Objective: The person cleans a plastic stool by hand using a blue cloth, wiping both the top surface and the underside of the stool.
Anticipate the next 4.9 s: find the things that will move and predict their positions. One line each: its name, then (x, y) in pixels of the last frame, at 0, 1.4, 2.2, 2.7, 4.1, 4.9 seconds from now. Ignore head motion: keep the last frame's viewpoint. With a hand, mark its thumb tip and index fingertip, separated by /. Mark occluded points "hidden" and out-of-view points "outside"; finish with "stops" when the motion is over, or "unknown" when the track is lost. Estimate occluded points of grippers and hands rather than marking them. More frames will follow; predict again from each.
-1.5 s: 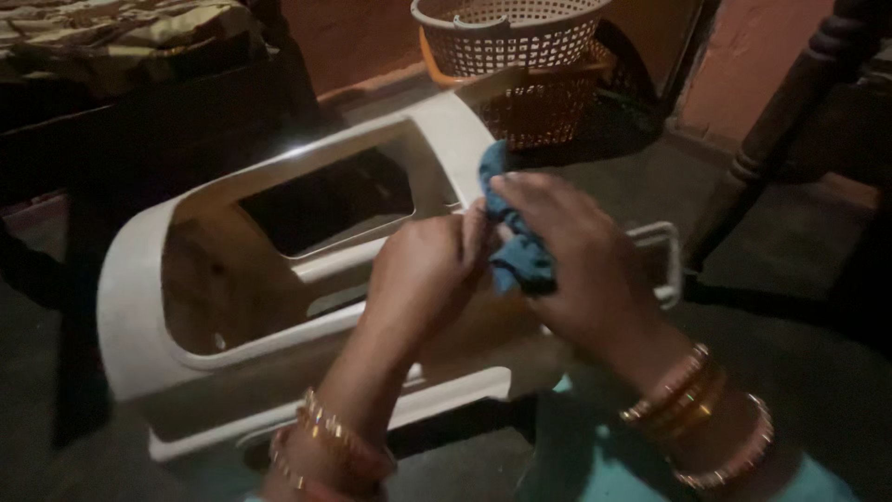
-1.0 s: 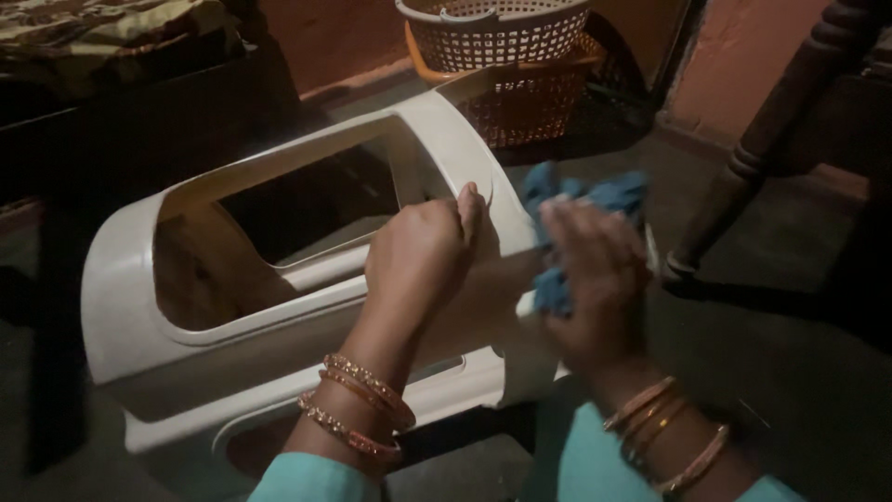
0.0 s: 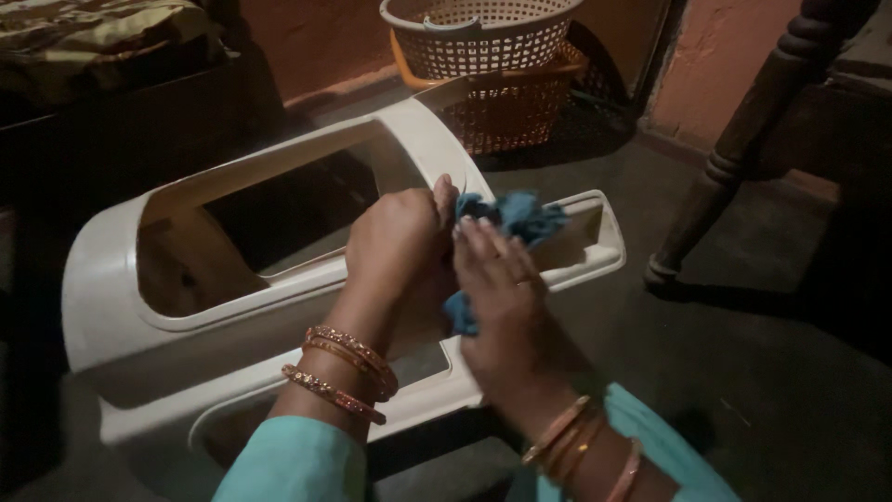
white plastic stool: (309, 286) (290, 243) (280, 229) (293, 236) (220, 215) (318, 178)
blue cloth: (502, 230) (448, 196) (459, 231) (490, 223) (442, 297) (512, 265)
left hand: (448, 178)/(429, 230) (424, 266)/(450, 256) (418, 244)/(436, 254) (429, 257)/(455, 255) (406, 296)/(404, 311) (406, 326)/(399, 298)
right hand: (482, 290)/(464, 225) (433, 270)/(433, 200) (434, 256)/(468, 198) (484, 191)/(450, 199) (421, 357)/(437, 253) (489, 333)/(471, 267)

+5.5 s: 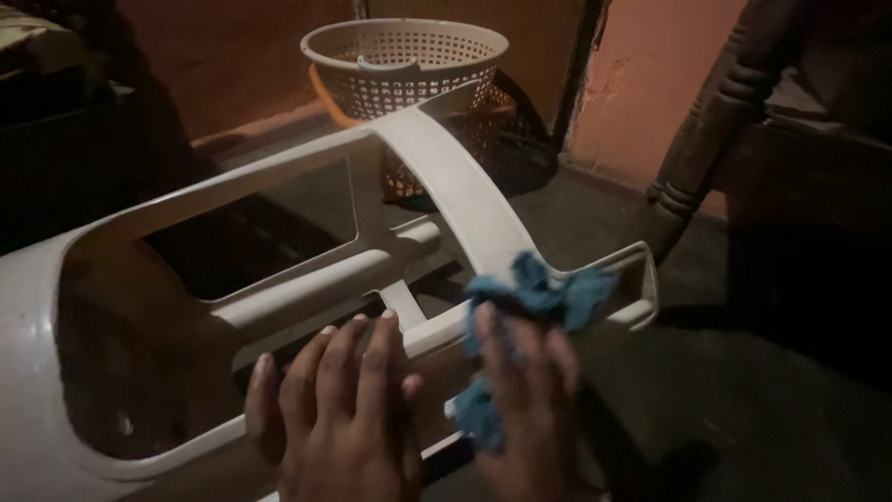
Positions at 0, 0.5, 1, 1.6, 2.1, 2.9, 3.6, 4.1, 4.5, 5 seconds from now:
white plastic stool: (286, 328) (285, 329) (292, 331) (284, 323) (284, 345) (286, 302) (287, 295) (299, 320) (306, 322) (298, 314)
blue cloth: (523, 314) (588, 299) (454, 385) (434, 365) (573, 289) (487, 392) (496, 380) (452, 212) (469, 400) (459, 285)
left hand: (404, 382)/(380, 324) (418, 414)/(384, 335) (419, 425)/(383, 340) (401, 402)/(369, 330) (500, 436)/(487, 403) (417, 368)/(472, 355) (440, 375)/(478, 402) (426, 353)/(464, 339) (329, 357)/(445, 378) (280, 371)/(423, 314)
right hand: (475, 392)/(489, 320) (566, 361)/(559, 317) (447, 428)/(452, 391) (410, 432)/(411, 377) (562, 348)/(561, 284) (495, 470)/(471, 419) (502, 456)/(468, 402) (456, 287)/(425, 210) (445, 484)/(433, 437) (466, 391)/(444, 331)

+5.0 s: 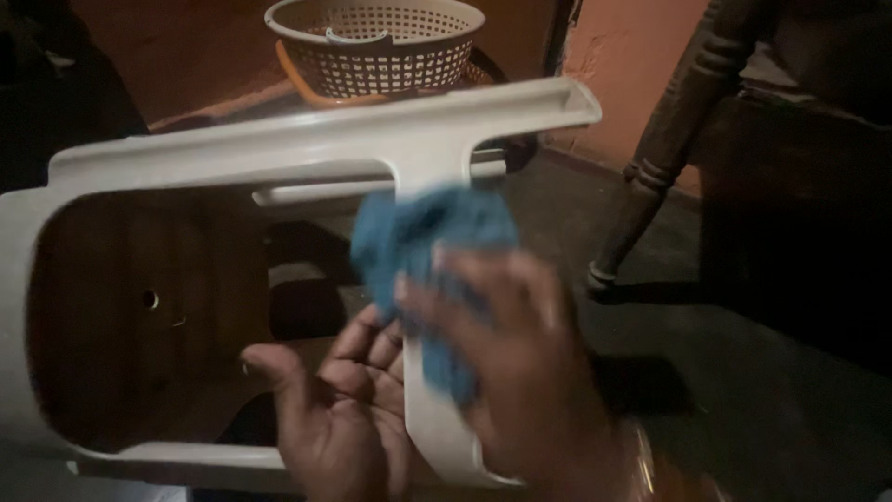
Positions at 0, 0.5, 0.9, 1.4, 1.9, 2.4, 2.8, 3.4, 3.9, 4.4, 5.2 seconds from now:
white plastic stool: (265, 293) (269, 293) (258, 286) (265, 275) (280, 277) (307, 281) (318, 260) (317, 259) (318, 249) (322, 248) (324, 254)
blue cloth: (432, 258) (432, 208) (442, 379) (463, 340) (500, 367) (592, 314) (470, 297) (440, 276) (509, 263) (242, 274) (451, 269)
left hand: (247, 351)/(398, 290) (257, 352)/(397, 288) (279, 332)/(398, 284) (417, 377)/(409, 344) (421, 334)/(407, 326) (411, 340)/(371, 271) (396, 344)/(359, 269) (366, 355)/(322, 292) (299, 352)/(255, 305) (273, 366)/(208, 313) (428, 348)/(376, 290)
right hand: (442, 364)/(418, 305) (439, 293)/(416, 225) (424, 460)/(419, 423) (482, 420)/(446, 369) (501, 471)/(493, 410) (583, 389)/(576, 362) (481, 363)/(450, 329) (470, 327)/(449, 295) (547, 311)/(517, 271) (259, 367)/(224, 307) (461, 318)/(442, 284)

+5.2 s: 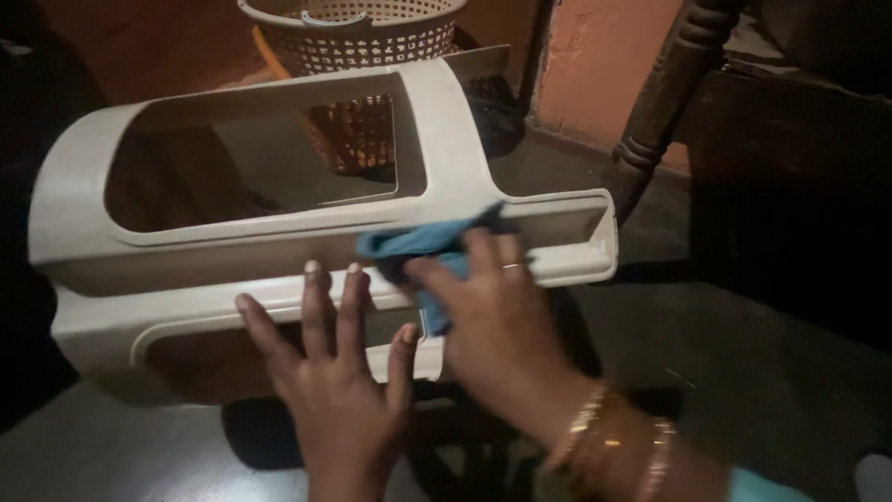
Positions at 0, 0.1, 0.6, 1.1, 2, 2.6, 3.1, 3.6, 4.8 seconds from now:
white plastic stool: (295, 240) (290, 242) (283, 248) (290, 243) (281, 229) (303, 246) (306, 228) (310, 231) (320, 273)
blue cloth: (429, 251) (407, 256) (519, 261) (478, 254) (437, 211) (446, 221) (440, 320) (448, 248) (528, 334)
left hand: (409, 333)/(352, 275) (407, 340)/(352, 279) (438, 370)/(381, 343) (417, 344)/(441, 362) (429, 363)/(453, 370) (417, 348)/(435, 353) (415, 363)/(418, 355) (422, 363)/(418, 344) (503, 400)/(464, 333)
right hand: (441, 301)/(420, 267) (428, 322)/(392, 277) (534, 322)/(506, 275) (464, 319)/(460, 279) (446, 295)/(416, 246) (472, 298)/(422, 243) (464, 389)/(421, 361) (482, 347)/(430, 310) (510, 435)/(523, 383)

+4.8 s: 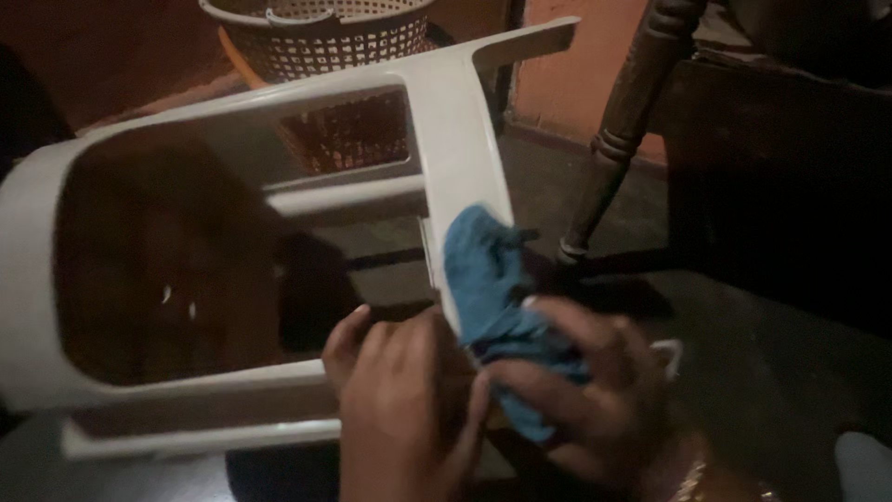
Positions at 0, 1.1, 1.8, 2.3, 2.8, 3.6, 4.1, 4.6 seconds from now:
white plastic stool: (286, 265) (283, 287) (285, 282) (273, 283) (268, 284) (264, 283) (278, 275) (269, 269)
blue cloth: (502, 314) (599, 282) (606, 285) (445, 341) (458, 112) (452, 120) (596, 246) (569, 234)
left hand: (480, 381)/(438, 317) (400, 335)/(403, 261) (400, 339)/(405, 264) (402, 342)/(393, 270) (431, 375)/(411, 292) (440, 353)/(403, 314) (404, 340)/(404, 283) (389, 330)/(380, 263)
right hand: (488, 415)/(497, 362) (597, 342)/(603, 308) (609, 343)/(608, 300) (449, 407)/(427, 354) (464, 197)/(447, 124) (451, 163)/(452, 78) (557, 314)/(590, 232) (539, 291)/(567, 211)

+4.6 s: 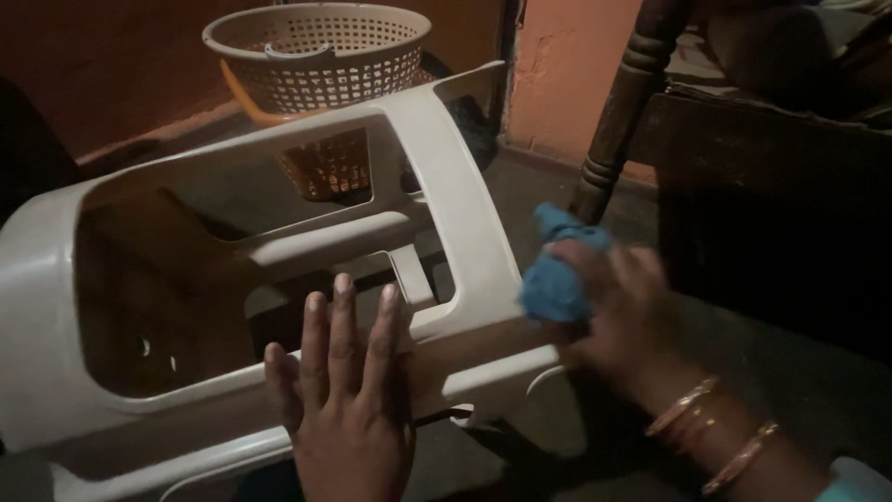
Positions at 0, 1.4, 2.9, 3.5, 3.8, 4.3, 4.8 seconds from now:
white plastic stool: (286, 300) (316, 285) (303, 281) (317, 280) (324, 273) (311, 277) (310, 273)
blue cloth: (560, 268) (528, 229) (496, 288) (488, 322) (482, 269) (484, 296) (551, 380)
left hand: (394, 357)/(386, 294) (483, 370)/(503, 348) (481, 440)/(476, 396) (470, 407)/(476, 386) (463, 390)/(467, 358) (458, 392)/(460, 366) (454, 398)/(452, 363)
right hand: (534, 321)/(557, 247) (488, 290)/(510, 230) (530, 366)/(482, 322) (507, 395)/(476, 363) (506, 343)/(470, 301) (513, 372)/(477, 324) (540, 421)/(533, 376)

